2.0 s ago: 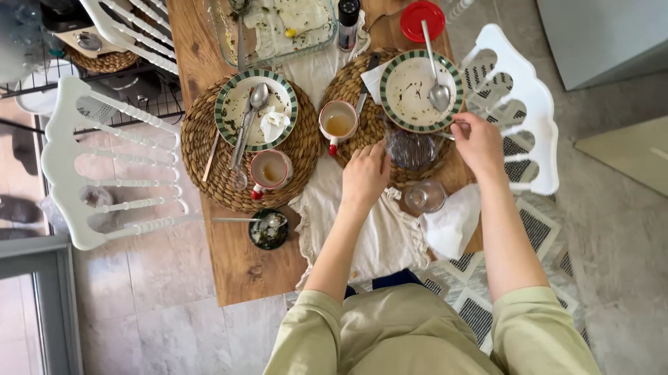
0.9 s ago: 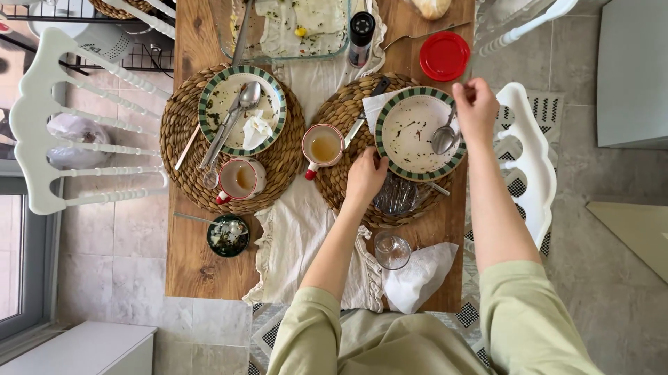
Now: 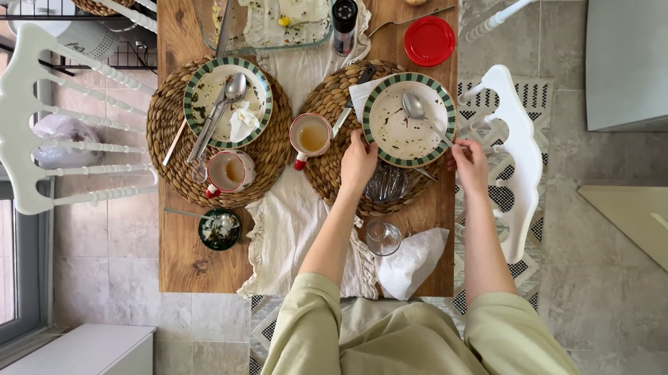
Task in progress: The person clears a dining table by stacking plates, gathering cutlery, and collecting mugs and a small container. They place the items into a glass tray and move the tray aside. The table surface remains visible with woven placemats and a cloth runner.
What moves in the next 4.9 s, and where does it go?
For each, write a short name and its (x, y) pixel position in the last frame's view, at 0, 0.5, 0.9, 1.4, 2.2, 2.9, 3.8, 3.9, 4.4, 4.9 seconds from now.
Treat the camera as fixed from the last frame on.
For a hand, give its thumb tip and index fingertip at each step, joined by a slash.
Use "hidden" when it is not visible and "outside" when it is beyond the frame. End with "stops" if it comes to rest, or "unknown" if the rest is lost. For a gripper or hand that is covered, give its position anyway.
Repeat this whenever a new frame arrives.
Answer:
green-striped bowl: (409, 120) (408, 122) (408, 111) (329, 138) (265, 168) (255, 171) (204, 166) (206, 168) (218, 179) (224, 176)
metal spoon: (432, 125) (143, 241) stops
small dark container covered in cling film: (385, 182) (385, 182) (385, 182) (385, 182) (385, 182) (371, 182) (289, 224) (277, 240) (275, 255) (274, 254)
silver table knife: (426, 174) (426, 174) (426, 174) (426, 174) (426, 174) (426, 174) (426, 174) (426, 174) (426, 174) (369, 160)
left hand: (370, 144)/(359, 133) (368, 144)/(358, 130) (364, 141)/(351, 122) (274, 166)/(272, 144) (211, 199)/(209, 179) (204, 208)/(202, 187) (155, 208)/(153, 185) (156, 209)/(156, 185) (165, 212)/(167, 189) (175, 208)/(175, 188)
right hand: (455, 145)/(455, 142) (445, 129)/(448, 126) (456, 114)/(460, 114) (396, 133)/(395, 134) (400, 129)/(400, 130) (395, 164)/(391, 162) (289, 251)/(295, 192) (284, 262)/(279, 210) (279, 275)/(277, 216) (392, 170)/(391, 167)

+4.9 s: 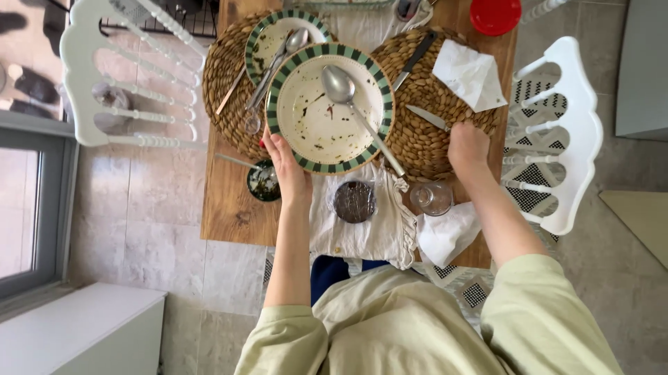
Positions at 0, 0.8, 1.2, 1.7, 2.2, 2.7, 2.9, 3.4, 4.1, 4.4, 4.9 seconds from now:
green-striped bowl: (330, 108) (326, 101) (323, 102) (307, 112) (304, 109) (308, 101) (315, 97) (317, 99) (352, 96) (372, 71) (376, 45)
silver table knife: (444, 125) (338, 114) (334, 113) (382, 95) stops
black-handled knife: (410, 66) (410, 66) (410, 66) (409, 74) (411, 51) (414, 22) (362, 91) (332, 105) (384, 80) stops
left hand: (271, 139)/(268, 122) (276, 136)/(269, 123) (274, 139)/(268, 126) (256, 151)/(251, 136) (253, 147)/(248, 131) (260, 136)/(258, 122) (267, 134)/(261, 120) (269, 136)/(263, 124) (294, 119)/(296, 104) (273, 97)/(288, 91) (276, 70)/(284, 54)
right hand: (461, 139)/(460, 137) (356, 132)/(357, 129) (343, 125)/(347, 111) (424, 76)/(406, 60) (422, 72)/(412, 66) (422, 30)/(425, 15) (364, 91)/(359, 73) (335, 109)/(333, 100) (405, 67)/(390, 68) (434, 56)/(418, 54) (433, 56)/(420, 55)

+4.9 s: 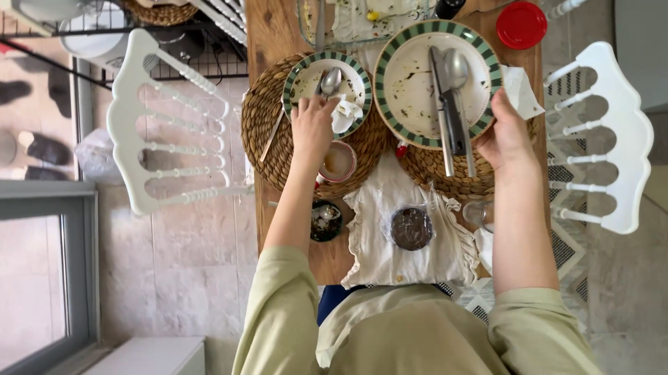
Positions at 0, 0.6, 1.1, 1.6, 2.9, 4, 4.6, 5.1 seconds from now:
green-striped bowl: (437, 84) (421, 90) (408, 87) (411, 93) (347, 107) (337, 99) (333, 94) (332, 96)
crumpled used tissue: (345, 114) (336, 77) (393, 105) (301, 104) stops
bunch of metal spoons and cutlery: (324, 91) (324, 91) (324, 91) (317, 106) (284, 89) (280, 84) (317, 89) (332, 103)
left hand: (329, 119)/(338, 102) (325, 70)/(320, 66) (395, 98)/(374, 85) (311, 132)/(283, 127) (278, 129)/(286, 143) (284, 120)/(293, 128) (301, 122)/(304, 135) (330, 135)/(324, 148)
right hand: (505, 92)/(485, 90) (482, 98)/(470, 92) (461, 97)/(448, 88) (466, 102)/(453, 95) (393, 100)/(395, 95) (361, 93)/(381, 88) (351, 113)/(354, 114) (338, 115)/(338, 121)

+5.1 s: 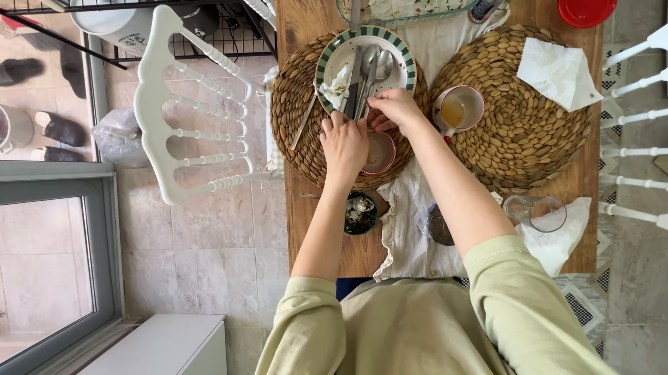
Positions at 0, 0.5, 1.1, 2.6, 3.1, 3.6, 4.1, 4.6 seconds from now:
bunch of metal spoons and cutlery: (366, 85) (368, 88) (367, 102) stops
metal fork: (307, 115) (307, 115) (311, 102) (380, 88) (363, 96) stops
mug with red handle: (378, 152) (378, 152) (378, 152) (378, 152) (378, 152) (372, 156) (407, 167) (430, 178)
left hand: (365, 120)/(356, 134) (363, 124)/(348, 128) (304, 118)/(304, 114) (344, 98)/(348, 91) (318, 145)/(317, 141) (356, 182)/(347, 173) (394, 199)/(388, 192) (415, 207)/(408, 201)
right hand: (370, 99)/(369, 106) (371, 104)/(373, 112) (376, 105)/(378, 110) (380, 107)/(380, 110) (376, 106)/(381, 112) (386, 149)/(384, 135) (422, 157)/(415, 148) (450, 169)/(441, 157)

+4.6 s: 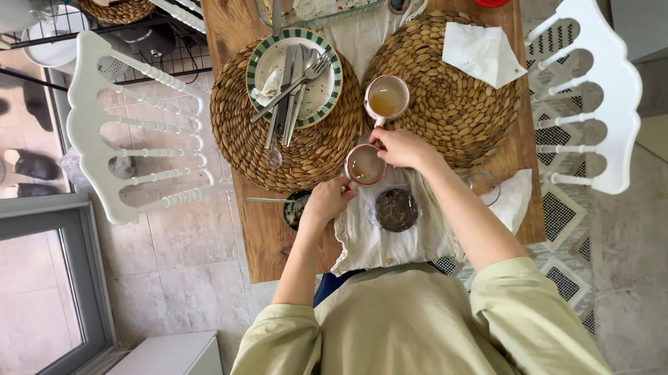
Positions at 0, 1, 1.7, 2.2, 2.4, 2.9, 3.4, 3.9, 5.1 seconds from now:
mug with red handle: (365, 165) (377, 174) stops
metal fork: hidden outside outside outside outside outside (395, 1) (313, 87) (319, 102)
left hand: (353, 195)/(348, 190) (455, 83)/(447, 64) outside outside outside outside (434, 36)/(411, 8) (303, 128)/(298, 126) (309, 117)/(300, 112)
right hand: (381, 154)/(373, 144) (475, 43)/(474, 40) outside outside outside outside outside (317, 91)/(320, 76) (341, 93)/(338, 92)

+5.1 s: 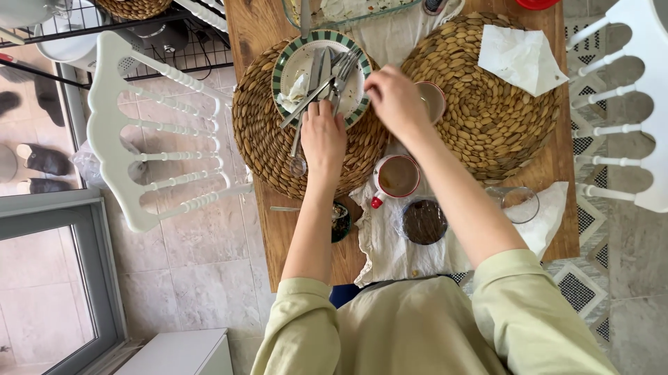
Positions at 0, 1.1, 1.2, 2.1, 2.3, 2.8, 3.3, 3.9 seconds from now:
white paper napkin: (521, 59) (538, 50) (532, 46) (483, 58) (457, 64) (416, 61) (375, 71) (358, 93)
left hand: (338, 114)/(329, 110) (529, 91)/(522, 88) (526, 90)/(520, 88) (477, 67)/(474, 70) (467, 71)/(453, 79) (415, 99)/(411, 65) (366, 95)/(359, 70) (364, 104)/(346, 89)
right hand: (372, 90)/(368, 88) (544, 72)/(540, 69) (543, 70)/(540, 65) (537, 83)/(539, 38) (503, 78)/(504, 57) (418, 83)/(411, 75) (376, 84)/(373, 74) (370, 93)/(361, 89)

